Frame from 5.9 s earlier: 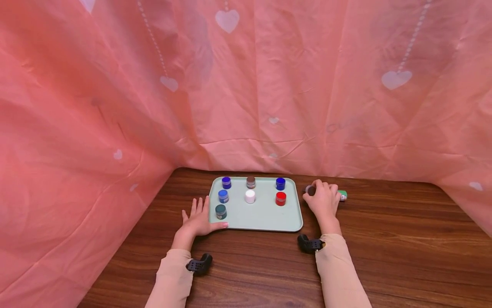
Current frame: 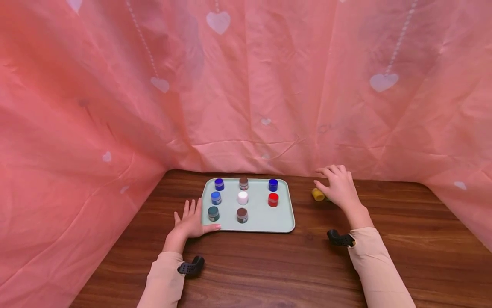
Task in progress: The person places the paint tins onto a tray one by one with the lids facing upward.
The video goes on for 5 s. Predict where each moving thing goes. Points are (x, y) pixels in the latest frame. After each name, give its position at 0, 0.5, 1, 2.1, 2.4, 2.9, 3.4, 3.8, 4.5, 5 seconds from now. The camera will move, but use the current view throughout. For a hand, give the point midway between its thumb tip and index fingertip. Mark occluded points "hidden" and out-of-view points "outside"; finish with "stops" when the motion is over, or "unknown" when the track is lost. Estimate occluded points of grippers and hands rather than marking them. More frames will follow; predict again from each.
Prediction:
light green paint tin: hidden (330, 197) (330, 197) (331, 195) (330, 194) (323, 187) (310, 187) (296, 192) (277, 207) (269, 214)
right hand: (319, 177) (327, 184) (328, 192) (332, 195) (333, 193) (328, 187) (315, 187) (300, 193) (281, 208) (273, 215)

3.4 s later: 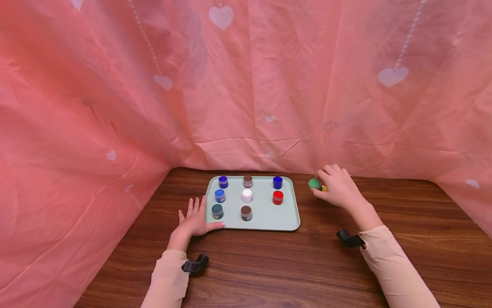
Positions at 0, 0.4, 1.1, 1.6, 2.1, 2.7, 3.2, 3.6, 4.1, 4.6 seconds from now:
light green paint tin: (315, 185) (301, 190) (282, 205) (274, 212) stops
right hand: (320, 185) (305, 191) (286, 207) (277, 213) (275, 215) (276, 212) (285, 202) (297, 191) (316, 182) (324, 183)

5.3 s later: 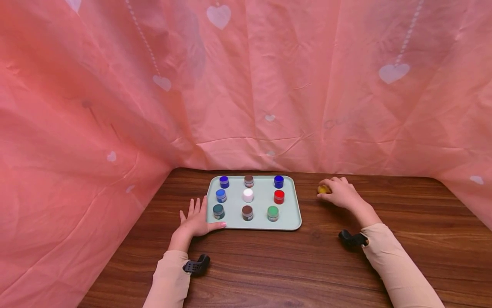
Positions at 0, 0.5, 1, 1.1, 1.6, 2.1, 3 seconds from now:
yellow paint tin: (324, 190) (325, 193) (325, 196) (325, 196) (323, 196) (317, 193) (300, 199)
right hand: (322, 190) (324, 196) (326, 199) (326, 200) (325, 198) (321, 195) (303, 201)

